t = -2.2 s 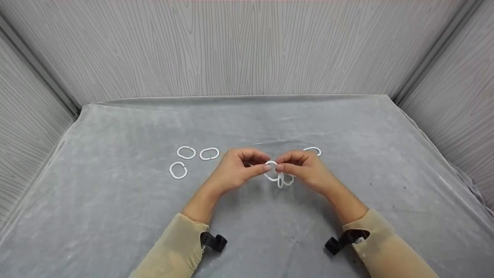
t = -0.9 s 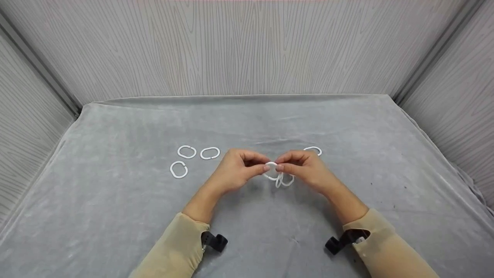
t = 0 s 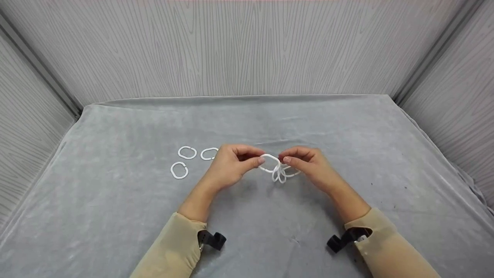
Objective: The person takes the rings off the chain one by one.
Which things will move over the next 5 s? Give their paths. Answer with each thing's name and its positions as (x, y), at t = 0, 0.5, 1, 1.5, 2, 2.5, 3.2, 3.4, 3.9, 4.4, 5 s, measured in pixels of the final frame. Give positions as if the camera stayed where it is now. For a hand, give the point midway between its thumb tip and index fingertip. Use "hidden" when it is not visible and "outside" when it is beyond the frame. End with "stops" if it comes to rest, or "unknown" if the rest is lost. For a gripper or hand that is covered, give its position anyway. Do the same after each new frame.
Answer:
right hand: (279, 155) (278, 157) (275, 161) (274, 163) (274, 165) (278, 158) (278, 156) (277, 158) (275, 160) stops

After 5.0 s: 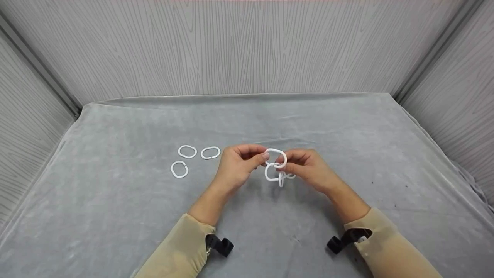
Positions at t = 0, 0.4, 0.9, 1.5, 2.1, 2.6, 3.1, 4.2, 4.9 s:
white plastic ring: (276, 158) (275, 158) (274, 158) (274, 158) (274, 157) (273, 155) (269, 150) (242, 130) (190, 129)
left hand: (265, 150) (265, 150) (265, 150) (265, 150) (264, 149) (263, 148) (260, 145) (231, 126) (180, 123)

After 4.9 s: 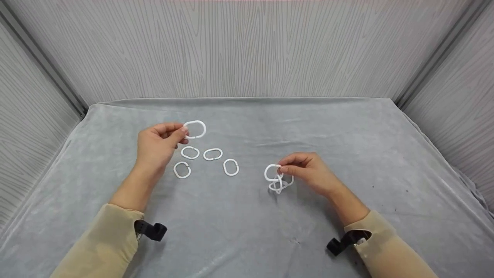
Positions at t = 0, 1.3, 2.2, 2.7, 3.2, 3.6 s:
white plastic ring: (194, 130) (164, 155) stops
left hand: (185, 125) (155, 148) (158, 150) (157, 149) (157, 149) (153, 141)

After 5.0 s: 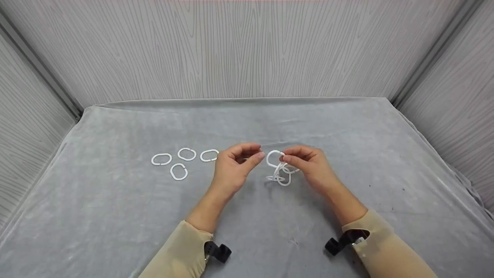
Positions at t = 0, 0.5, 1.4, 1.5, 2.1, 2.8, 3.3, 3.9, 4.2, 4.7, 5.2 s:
left hand: (260, 148) (264, 152) (266, 156) (265, 156) (262, 153) (263, 151) (263, 151) (263, 150) (263, 150) (262, 149) (259, 147)
right hand: (280, 153) (280, 152) (278, 153) (278, 153) (279, 153) (276, 157) (274, 160) stops

